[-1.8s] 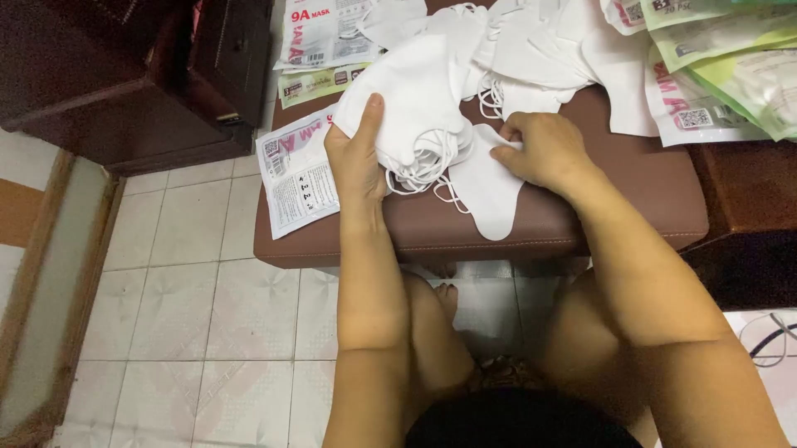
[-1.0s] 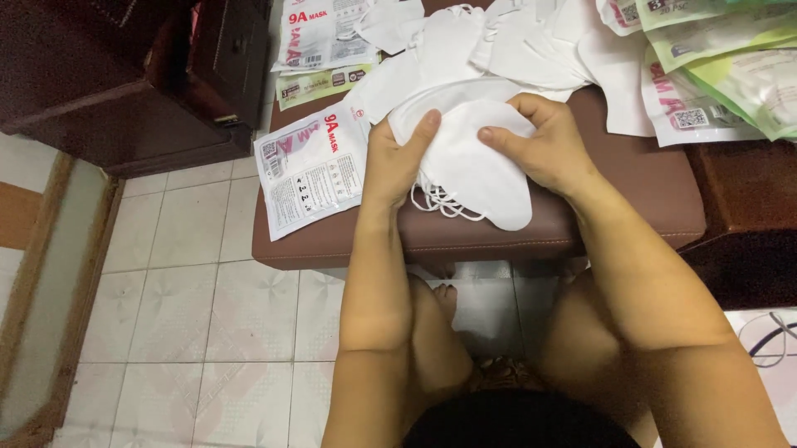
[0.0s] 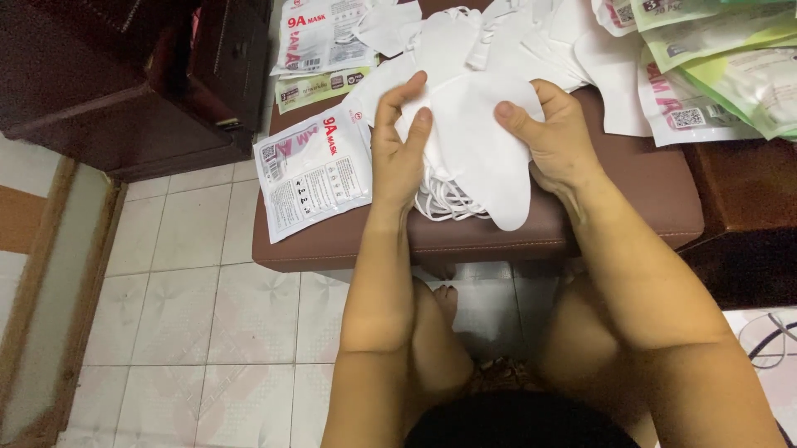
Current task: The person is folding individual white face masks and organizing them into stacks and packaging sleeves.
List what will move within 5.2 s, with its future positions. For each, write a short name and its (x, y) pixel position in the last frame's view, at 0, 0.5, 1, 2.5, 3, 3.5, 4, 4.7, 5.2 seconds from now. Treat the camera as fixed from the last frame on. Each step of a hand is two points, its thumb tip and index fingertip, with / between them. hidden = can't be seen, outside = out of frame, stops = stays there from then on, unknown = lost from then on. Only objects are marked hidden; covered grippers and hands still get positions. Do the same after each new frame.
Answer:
stack of white face masks: (471, 139) (472, 139) (434, 124) (387, 97) (389, 97) (392, 99) (390, 100) (405, 104) (426, 110)
white folded face mask: hidden hidden hidden hidden hidden hidden hidden (521, 96) (532, 127)
left hand: (428, 116)/(421, 87) (460, 126)/(451, 119) (402, 112)/(401, 106) (349, 92)/(342, 91) (354, 93)/(346, 91) (356, 96)/(348, 94) (356, 103)/(355, 92) (382, 101)/(379, 97) (406, 104)/(403, 102)
right hand: (504, 113)/(506, 95) (485, 106)/(499, 111) (583, 113)/(585, 110) (505, 135)/(511, 107) (490, 140)/(514, 90) (497, 139)/(495, 116) (550, 107)/(562, 95) (571, 74)/(576, 58) (553, 90)/(557, 49)

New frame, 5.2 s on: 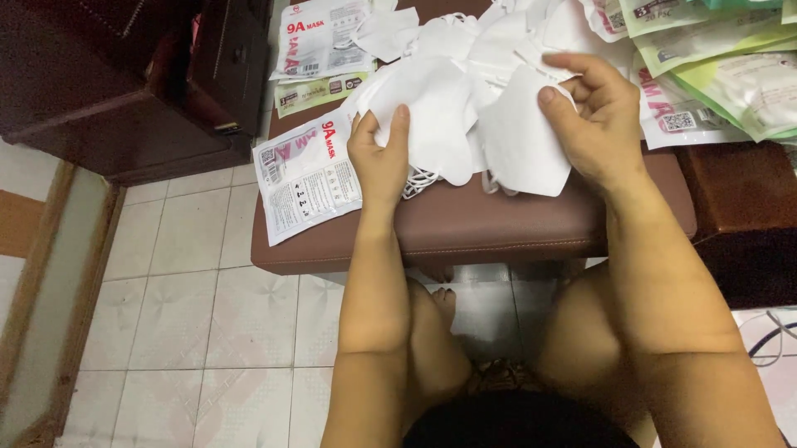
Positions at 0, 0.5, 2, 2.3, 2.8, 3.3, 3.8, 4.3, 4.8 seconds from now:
stack of white face masks: (423, 118) (452, 134) (397, 104) (398, 104) (401, 109) (421, 115) (441, 114) (427, 108) (397, 112)
white folded face mask: (526, 134) (465, 127) hidden hidden hidden hidden hidden hidden hidden
white folded face mask: (485, 132) (485, 132) (485, 132) (481, 131) (484, 137) (516, 105) (458, 105) hidden hidden
left hand: (404, 113)/(401, 110) (433, 119)/(437, 119) (362, 109)/(365, 102) (366, 109)/(367, 101) (376, 110)/(377, 104) (407, 113)/(407, 106) (425, 116)/(420, 106) (404, 105)/(402, 96) (372, 113)/(309, 86)
right hand: (545, 99)/(548, 60) (510, 125)/(501, 85) (508, 135)/(534, 102) (516, 138)/(517, 108) (532, 127)/(508, 100) (550, 91)/(547, 78) (518, 95)/(524, 72) (529, 116)/(529, 109) (470, 155)/(485, 108)

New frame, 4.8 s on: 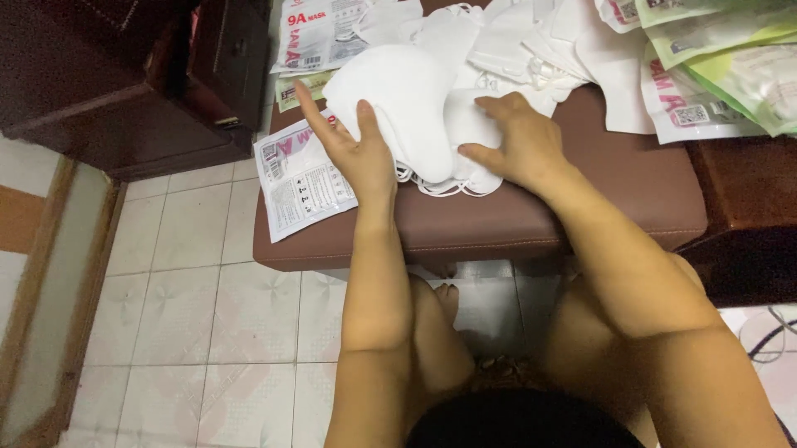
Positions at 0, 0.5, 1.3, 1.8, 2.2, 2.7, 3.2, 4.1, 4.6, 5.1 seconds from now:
stack of white face masks: (391, 109) (379, 102) (354, 104) (388, 102) (374, 100) (427, 117) (375, 96) (413, 114) (363, 103) (369, 102)
white folded face mask: hidden hidden hidden (438, 110) (470, 61) (425, 112) hidden hidden hidden hidden
white folded face mask: hidden hidden hidden hidden hidden hidden (435, 118) (438, 98) hidden hidden
left hand: (365, 111)/(299, 86) (348, 102)/(338, 82) (331, 104)/(291, 75) (361, 111)/(365, 95) (346, 117)/(351, 100) (379, 83)/(390, 53) (349, 94)/(334, 83) (381, 83)/(388, 83) (340, 110)/(307, 86) (339, 108)/(331, 91)
right hand: (467, 151)/(482, 103) (500, 84)/(501, 79) (449, 133)/(456, 97) (474, 129)/(463, 121) (504, 81)/(499, 60) (451, 131)/(435, 109) (451, 139)/(457, 110) (480, 96)/(474, 76) (490, 126)/(481, 102) (484, 143)/(471, 124)

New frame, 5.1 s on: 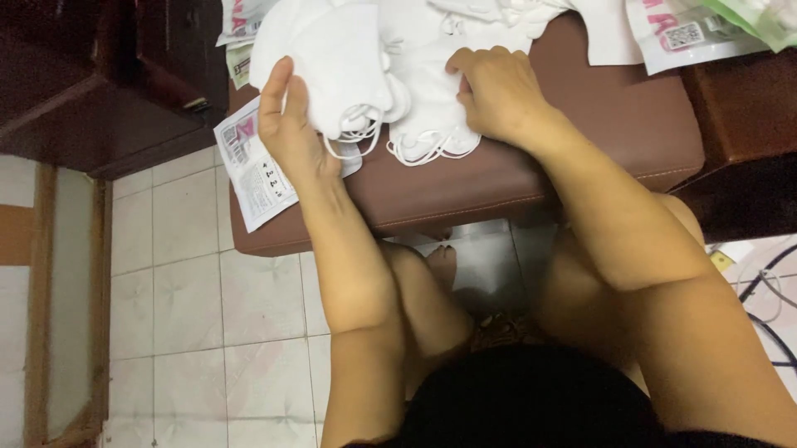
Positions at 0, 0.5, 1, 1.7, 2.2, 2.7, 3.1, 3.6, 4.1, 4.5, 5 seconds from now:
stack of white face masks: (330, 68) (390, 80) (342, 67) (367, 83) (422, 119) (425, 114) (423, 112) (433, 79) (435, 82) (432, 69) (432, 75)
white folded face mask: (433, 100) (417, 60) hidden hidden hidden hidden hidden hidden hidden hidden hidden
white folded face mask: hidden hidden (440, 100) (458, 43) (415, 97) hidden hidden hidden hidden hidden hidden
left hand: (297, 83)/(284, 63) (324, 64)/(341, 54) (307, 73)/(281, 54) (330, 82)/(320, 59) (360, 68)/(371, 55) (396, 96)/(376, 45) (384, 85)/(363, 47) (352, 88)/(376, 52) (439, 171)/(397, 40) (418, 103)/(405, 78) (437, 126)/(389, 47)
right hand: (472, 93)/(454, 73) (491, 51)/(473, 25) (469, 95)/(457, 49) (498, 24)/(494, 6) (465, 71)/(450, 61) (487, 83)/(449, 59) (440, 104)/(433, 15) (465, 97)/(466, 44) (458, 96)/(457, 58) (454, 115)/(454, 16) (462, 113)/(462, 18)

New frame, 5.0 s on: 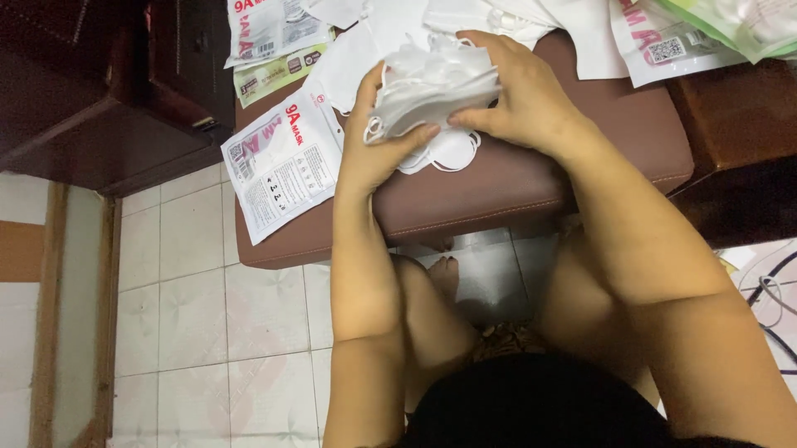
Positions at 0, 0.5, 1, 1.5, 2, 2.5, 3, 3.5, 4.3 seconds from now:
stack of white face masks: (433, 90) (429, 89) (433, 82) (427, 95) (431, 94) (404, 85) (426, 105) (400, 97) (399, 96)
left hand: (438, 137)/(393, 64) (437, 120)/(385, 50) (438, 110)/(384, 50) (437, 111)/(417, 88) (435, 111)/(415, 84) (405, 97)/(381, 82) (425, 101)/(400, 73) (370, 82)/(375, 71) (371, 82)/(380, 71)
right hand: (461, 125)/(461, 38) (455, 122)/(453, 48) (456, 105)/(455, 40) (445, 126)/(446, 41) (454, 116)/(451, 56) (462, 94)/(462, 48) (460, 121)/(451, 80) (459, 112)/(445, 75) (451, 114)/(447, 101)

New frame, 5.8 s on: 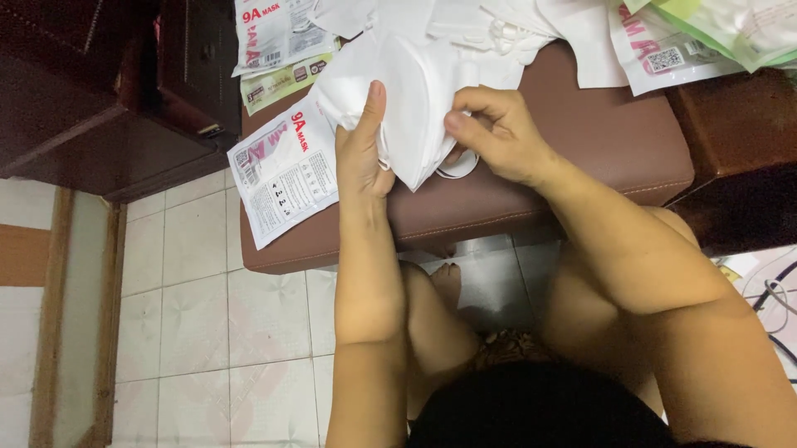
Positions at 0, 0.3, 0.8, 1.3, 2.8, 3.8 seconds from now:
right hand: (449, 124)/(445, 127) (446, 131)/(440, 122) (444, 123)/(442, 122) (452, 119)/(438, 119) (440, 162)/(421, 125) (446, 119)/(435, 112)

